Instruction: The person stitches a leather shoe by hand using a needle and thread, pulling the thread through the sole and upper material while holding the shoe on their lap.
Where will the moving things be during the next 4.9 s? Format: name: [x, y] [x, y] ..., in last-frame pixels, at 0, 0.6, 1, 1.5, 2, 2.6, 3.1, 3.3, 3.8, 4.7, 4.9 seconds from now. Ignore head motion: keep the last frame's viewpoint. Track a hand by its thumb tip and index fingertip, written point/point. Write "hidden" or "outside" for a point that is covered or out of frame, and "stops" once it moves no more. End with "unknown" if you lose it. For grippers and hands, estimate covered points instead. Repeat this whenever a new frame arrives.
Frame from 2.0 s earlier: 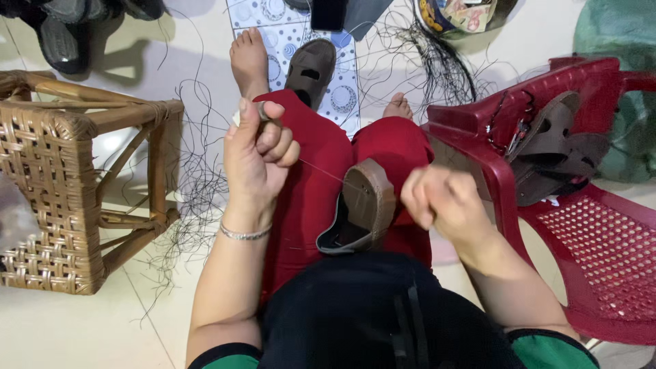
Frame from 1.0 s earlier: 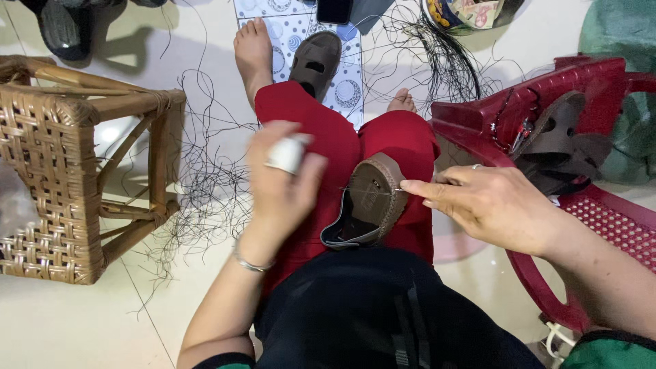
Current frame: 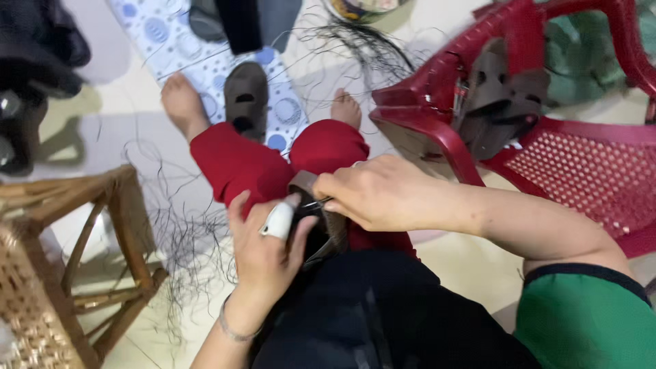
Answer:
brown leather sandal: [320, 223] [329, 220] [333, 217] [318, 218] [323, 217] [319, 219] stops
stitching awl: [320, 203] [326, 199] [376, 187] [438, 172] [418, 174] [380, 204] [416, 138] [535, 35] [383, 197] [394, 182] [356, 200]
dark sewing thread: hidden hidden hidden [370, 189] [370, 196] [313, 207] [360, 163] [369, 171] [224, 210] [269, 211] [262, 187]
left hand: [314, 219]/[298, 201] [309, 223]/[295, 198] [322, 212]/[311, 185] [288, 206]/[278, 177] [308, 201]/[303, 183] [293, 197]/[280, 182] [284, 217]/[290, 204] [289, 241]/[274, 254] [136, 211]/[166, 193] [184, 221]/[194, 223] [144, 242]/[131, 245]
right hand: [328, 206]/[322, 190] [335, 201]/[328, 189] [371, 202]/[334, 188] [422, 186]/[392, 159] [397, 175]/[393, 181] [352, 210]/[353, 226] [426, 117]/[415, 122] [515, 24]/[516, 26] [354, 203]/[344, 205] [351, 183]/[347, 166] [326, 215]/[316, 156]

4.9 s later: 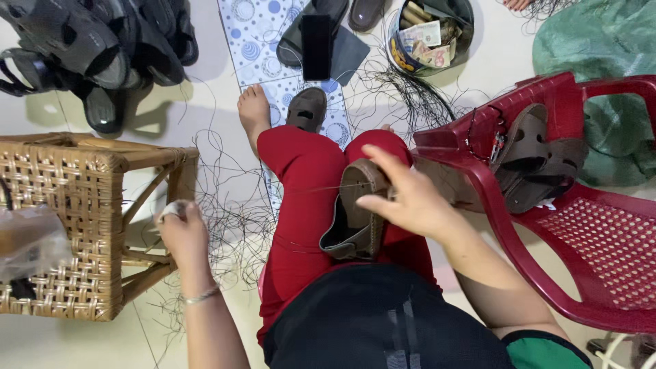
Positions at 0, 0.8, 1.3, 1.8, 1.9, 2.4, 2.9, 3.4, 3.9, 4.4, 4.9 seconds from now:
brown leather sandal: [356, 211] [373, 254] [354, 230] [358, 218] [360, 215] [370, 207] [366, 202] [361, 202] [367, 204] [370, 211] [366, 213]
stitching awl: [394, 193] [412, 258] [392, 233] [406, 224] [409, 222] [423, 212] [384, 210] [381, 215] [389, 217] [465, 215] [459, 230]
dark sewing thread: [302, 192] [283, 226] [291, 235] [344, 222] [351, 223] [284, 230] [284, 230] [286, 233] [296, 231] [409, 221] [412, 220]
left hand: [200, 203]/[188, 203] [359, 266]/[354, 238] [253, 271]/[250, 263] [333, 240]/[306, 205] [365, 247]/[338, 194] [379, 236]/[362, 181] [376, 232]/[359, 178] [372, 231]/[360, 212] [368, 228]/[368, 204] [364, 218]/[363, 188] [355, 208]/[353, 188]
right hand: [365, 200]/[367, 149] [388, 253]/[389, 216] [372, 217]/[383, 198] [426, 217]/[415, 193] [416, 236]/[398, 216] [419, 222]/[396, 215] [397, 213]/[392, 208] [391, 218]/[395, 213] [395, 222]/[389, 208] [449, 229]/[430, 206] [458, 227]/[458, 222]

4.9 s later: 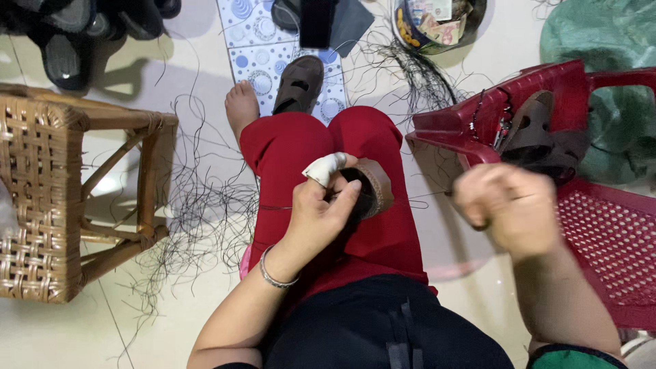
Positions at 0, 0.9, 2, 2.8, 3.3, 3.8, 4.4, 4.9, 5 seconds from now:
stitching awl: [474, 213] [476, 196] [401, 228] [437, 215] [438, 192] [438, 189] [439, 187] [382, 186] [393, 186]
dark sewing thread: [418, 201] [420, 207] [370, 218] [257, 179] [336, 194] [294, 190] [275, 193] stops
left hand: [356, 185]/[355, 161] [331, 175]/[326, 160] [366, 221]/[363, 190] [196, 150]/[227, 136] [298, 160]/[309, 150] [145, 171]/[152, 186] [388, 215]/[369, 154] [380, 212]/[360, 154] [379, 211]/[363, 169]
right hand: [474, 210]/[472, 205] [477, 192]/[458, 168] [383, 213]/[382, 204] [409, 217]/[402, 213] [442, 148]/[429, 174] [447, 201]/[428, 166] [448, 203]/[405, 185] [390, 194]/[388, 176] [392, 196]/[387, 177]

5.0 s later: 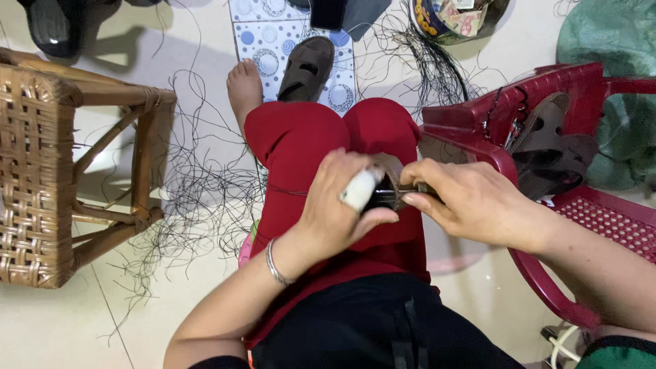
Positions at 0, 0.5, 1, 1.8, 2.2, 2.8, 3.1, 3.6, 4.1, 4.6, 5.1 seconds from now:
brown leather sandal: [382, 183] [390, 188] [395, 193] [377, 194] [377, 194] [377, 194] [377, 194] [377, 194] [377, 194] [393, 181] [388, 184]
stitching awl: [412, 190] [426, 197] [528, 209] [470, 227] [457, 189] [450, 211] [458, 199] [476, 174] [450, 189] [449, 183] [415, 187]
dark sewing thread: [287, 192] [289, 196] [434, 195] [417, 224] [422, 189] [294, 192] [317, 181] [347, 195] [324, 189] [288, 187] [288, 187]
left hand: [395, 215]/[382, 170] [378, 205]/[383, 178] [386, 194]/[390, 160] [368, 211]/[370, 185] [375, 225]/[379, 202] [258, 176]/[299, 165] [224, 134]/[261, 149] [311, 195]/[316, 183] [277, 165]/[269, 141] [404, 206]/[383, 156] [389, 202]/[374, 178]
right hand: [410, 200]/[406, 180] [417, 208]/[417, 180] [508, 222]/[482, 171] [440, 228]/[427, 237] [448, 171]/[444, 173] [422, 215]/[410, 183] [435, 173]/[434, 209] [452, 197]/[454, 137] [448, 207]/[414, 188] [450, 213]/[415, 174] [415, 199]/[415, 179]

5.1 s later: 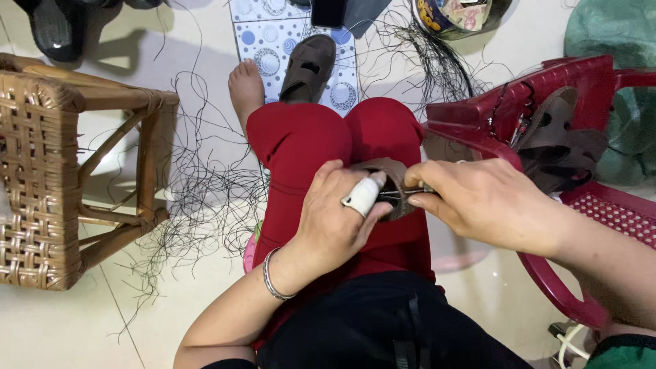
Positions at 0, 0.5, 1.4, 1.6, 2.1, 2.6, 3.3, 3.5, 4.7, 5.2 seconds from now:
stitching awl: [416, 190] [405, 197] [486, 201] [481, 221] [394, 229] [419, 225] [454, 220] [461, 209] outside [515, 324]
dark sewing thread: [287, 191] [291, 188] [432, 206] [428, 217] [377, 221] [445, 192] [306, 186] [316, 184] [308, 185] [388, 188]
left hand: [389, 206]/[375, 181] [374, 201]/[377, 165] [388, 203]/[386, 155] [362, 193]/[367, 169] [372, 227]/[379, 185] [337, 234]/[341, 243] [171, 144]/[208, 154] [186, 143]/[221, 153] [174, 191]/[169, 189] [406, 224]/[377, 152]
right hand: [417, 202]/[416, 181] [411, 197]/[417, 188] [461, 204]/[449, 204] [457, 216]/[460, 237] [394, 227]/[385, 214] unknown

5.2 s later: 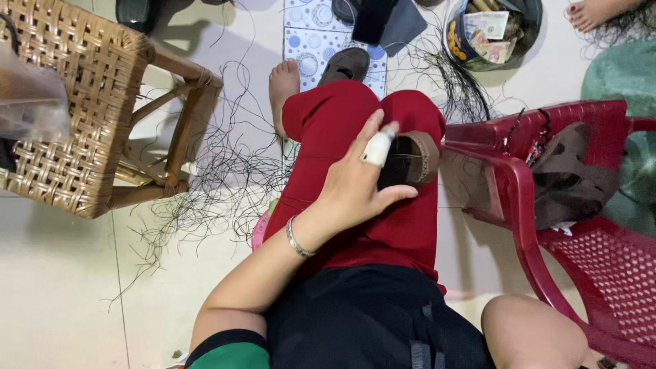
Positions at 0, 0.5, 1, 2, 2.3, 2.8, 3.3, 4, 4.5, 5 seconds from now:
brown leather sandal: [408, 161] [399, 177] [390, 182] [404, 178] [404, 178] [390, 176] [398, 174] [402, 173] [406, 176] [404, 180]
stitching awl: [509, 275] [506, 236] [504, 206] [461, 208] [427, 203] [427, 203] [436, 204] [440, 203] [550, 233] hidden
dark sewing thread: [402, 157] [314, 166] [370, 204] [319, 170] [319, 170] [336, 179] [322, 176] [320, 173] [462, 211] [446, 232]
left hand: [414, 194]/[396, 124] [401, 219]/[413, 153] [339, 195]/[334, 170] [418, 217]/[407, 160] [414, 217]/[404, 164] [408, 241]/[387, 241] [395, 210]/[396, 192] [397, 201]/[401, 181] [394, 187]/[400, 154] [382, 181]/[384, 165]

